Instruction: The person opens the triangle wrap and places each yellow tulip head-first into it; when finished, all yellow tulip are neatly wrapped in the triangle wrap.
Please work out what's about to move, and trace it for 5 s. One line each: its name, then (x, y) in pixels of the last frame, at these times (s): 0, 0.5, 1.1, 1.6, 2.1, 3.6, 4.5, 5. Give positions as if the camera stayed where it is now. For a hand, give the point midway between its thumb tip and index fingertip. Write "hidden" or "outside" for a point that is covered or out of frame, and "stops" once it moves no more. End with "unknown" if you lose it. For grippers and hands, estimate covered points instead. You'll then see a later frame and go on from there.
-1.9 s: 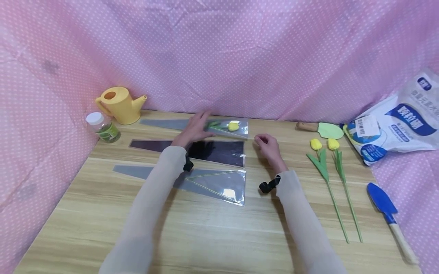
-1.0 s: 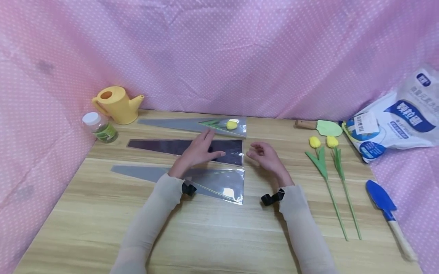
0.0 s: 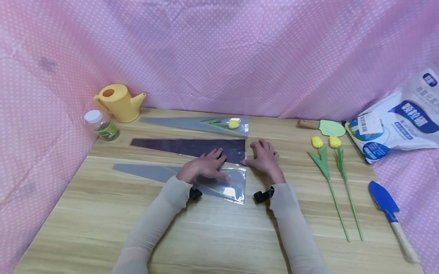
right hand: (245, 154) (243, 153) (244, 144) (251, 138) (250, 134) (246, 138) (233, 138) (232, 138)

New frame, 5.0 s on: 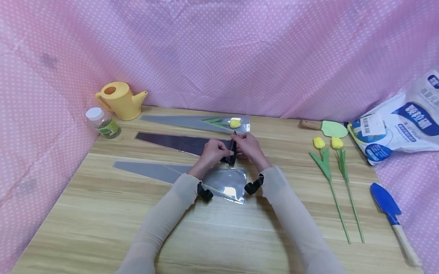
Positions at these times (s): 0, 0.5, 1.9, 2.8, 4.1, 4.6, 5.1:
right hand: (234, 137) (236, 139) (244, 150) (247, 146) (321, 156) (336, 165) (333, 176)

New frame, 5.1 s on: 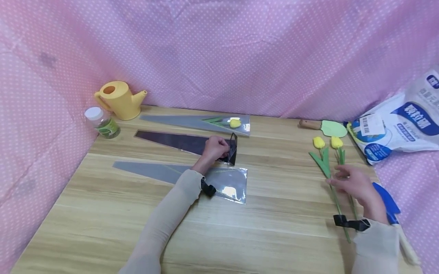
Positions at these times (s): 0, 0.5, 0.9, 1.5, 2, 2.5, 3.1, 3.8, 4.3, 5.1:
yellow tulip: (331, 182) (330, 182) (330, 182) (326, 181) (325, 179) (320, 174) (307, 169) (303, 162) (302, 154) (287, 139)
right hand: (333, 175) (332, 185) (331, 185) (328, 182) (325, 177) (321, 173) (308, 169) (306, 161) (304, 154) (287, 136)

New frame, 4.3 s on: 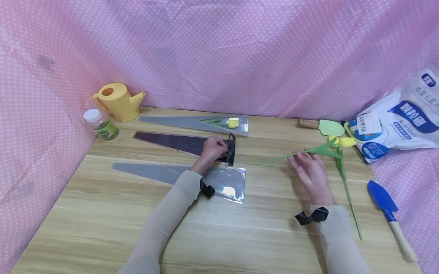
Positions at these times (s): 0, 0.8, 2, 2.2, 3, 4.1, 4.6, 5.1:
yellow tulip: (299, 153) (284, 138) (272, 140) (270, 141) (259, 141) (250, 142) (248, 141) (244, 141)
left hand: (225, 150) (225, 150) (227, 146) (228, 145) (232, 143) (236, 142) stops
right hand: (302, 153) (285, 136) (276, 136) (274, 136) (266, 136) (263, 136) (268, 134) (259, 136)

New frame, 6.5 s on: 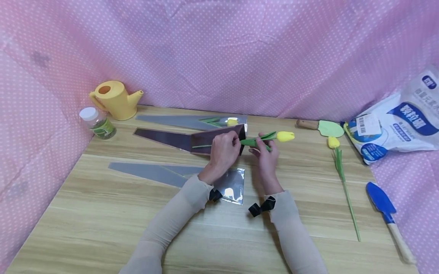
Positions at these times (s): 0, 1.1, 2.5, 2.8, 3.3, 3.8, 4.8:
yellow tulip: (235, 142) (230, 140) (223, 140) stops
left hand: (236, 140) (237, 142) (240, 141) (242, 141) (247, 142) (237, 135) (225, 139)

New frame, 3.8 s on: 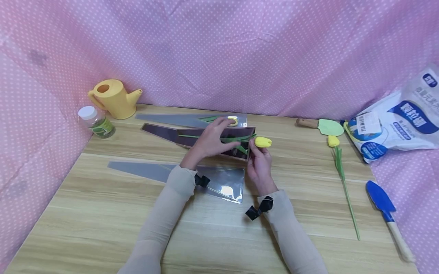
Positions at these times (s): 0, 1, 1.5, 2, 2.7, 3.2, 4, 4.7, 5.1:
black triangular flower wrap: (203, 138) (201, 142) (200, 142) (197, 139) (197, 140) (197, 140) (196, 140) (189, 142) (189, 143)
yellow tulip: (220, 139) (221, 141) (218, 143) (216, 141) (212, 141) (208, 141) (193, 142) (187, 144) (187, 145)
left hand: (237, 134) (225, 138) (226, 140) (223, 137) (225, 138) (225, 138) (225, 137) (220, 140) (219, 142)
right hand: (252, 138) (254, 138) (252, 141) (258, 137) (259, 135) (258, 137) (248, 138) (242, 150) (241, 153)

